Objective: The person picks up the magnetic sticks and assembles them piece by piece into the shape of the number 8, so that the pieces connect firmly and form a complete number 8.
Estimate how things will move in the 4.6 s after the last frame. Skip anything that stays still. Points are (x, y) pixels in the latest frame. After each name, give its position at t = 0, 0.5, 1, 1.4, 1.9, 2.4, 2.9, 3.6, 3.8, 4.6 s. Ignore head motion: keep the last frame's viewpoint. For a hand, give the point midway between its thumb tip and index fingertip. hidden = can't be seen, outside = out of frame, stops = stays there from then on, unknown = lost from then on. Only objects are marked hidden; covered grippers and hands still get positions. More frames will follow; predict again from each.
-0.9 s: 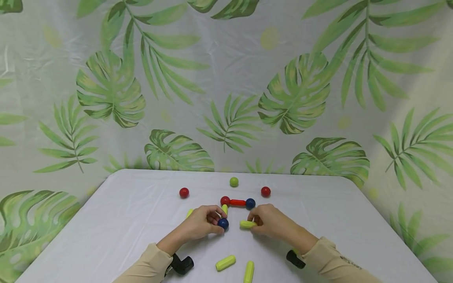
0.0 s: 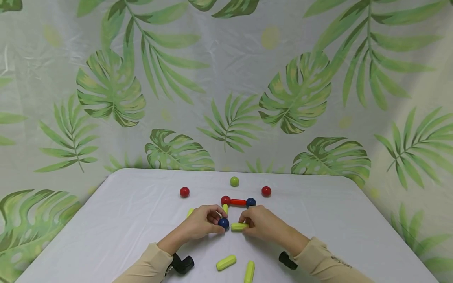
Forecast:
right hand: (245, 228) (244, 228) (243, 227) (243, 226) (243, 226) (243, 221) (241, 202) (239, 185) (239, 183) (237, 181)

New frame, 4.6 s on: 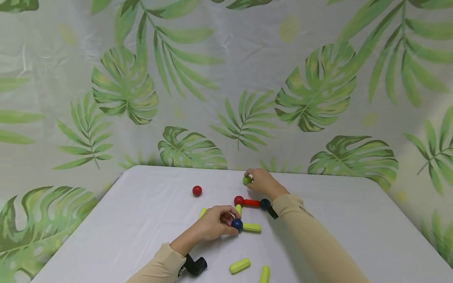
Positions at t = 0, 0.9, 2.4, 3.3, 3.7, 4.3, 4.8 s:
lime green magnetic ball: (247, 181) (248, 181) (250, 189) (261, 206) (268, 220) (268, 230) (267, 230)
right hand: (250, 181) (250, 182) (253, 189) (263, 205) (270, 220) (270, 230) (269, 229)

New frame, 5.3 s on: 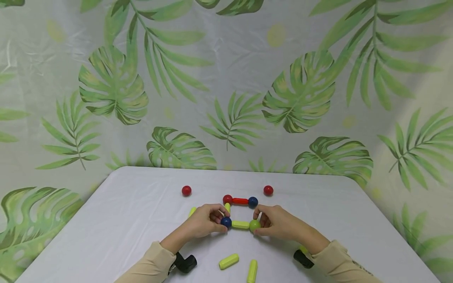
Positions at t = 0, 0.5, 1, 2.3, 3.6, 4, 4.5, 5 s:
lime green magnetic stick: (252, 271) (252, 271) (252, 271) (252, 270) (257, 271) (258, 270) (261, 267) (262, 241)
left hand: (232, 223) (232, 222) (232, 222) (232, 223) (233, 219) (232, 209) (232, 202) (233, 203)
right hand: (256, 225) (261, 223) (265, 236) (252, 266) (259, 269) (260, 267) (262, 263) (265, 240)

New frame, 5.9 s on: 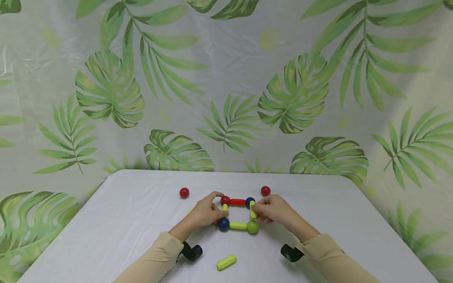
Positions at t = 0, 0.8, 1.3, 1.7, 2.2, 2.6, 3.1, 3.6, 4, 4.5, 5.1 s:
left hand: (230, 205) (230, 205) (230, 205) (230, 204) (230, 202) (227, 200) (215, 202) (199, 207) (198, 209) (198, 213) (196, 217)
right hand: (256, 209) (254, 212) (255, 213) (255, 212) (255, 210) (255, 210) (259, 206) (245, 211) (231, 218) (227, 220) (226, 217)

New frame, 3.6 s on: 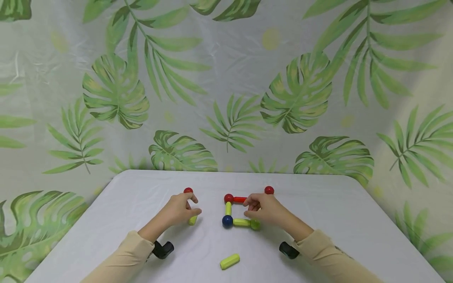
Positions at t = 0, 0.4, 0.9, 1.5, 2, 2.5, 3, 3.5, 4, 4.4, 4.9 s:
lime green magnetic stick: (193, 218) (193, 218) (195, 217) (196, 217) (204, 223) (217, 227) (221, 226) stops
blue magnetic ball: (227, 222) (227, 222) (227, 221) (226, 218) (224, 213) stops
lime green magnetic stick: (229, 209) (229, 209) (227, 208) (226, 205) (225, 202) stops
left hand: (202, 207) (202, 209) (201, 213) (200, 217) (207, 222) (222, 226) (225, 225) (227, 225) (227, 224) (227, 224) (224, 221)
right hand: (248, 211) (234, 218) (230, 220) (230, 216) (228, 213) stops

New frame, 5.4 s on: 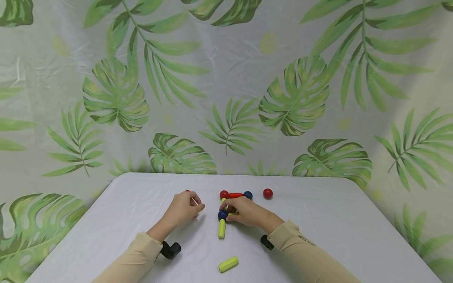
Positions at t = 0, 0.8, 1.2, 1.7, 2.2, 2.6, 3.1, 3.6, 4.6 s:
red magnetic ball: (187, 195) (187, 195) (187, 195) (187, 195) (187, 195) (188, 196) (193, 202) (201, 212) (216, 240)
left hand: (206, 206) (191, 189) (193, 190) (193, 191) (194, 193) (194, 195) (199, 202) (205, 213) (221, 239)

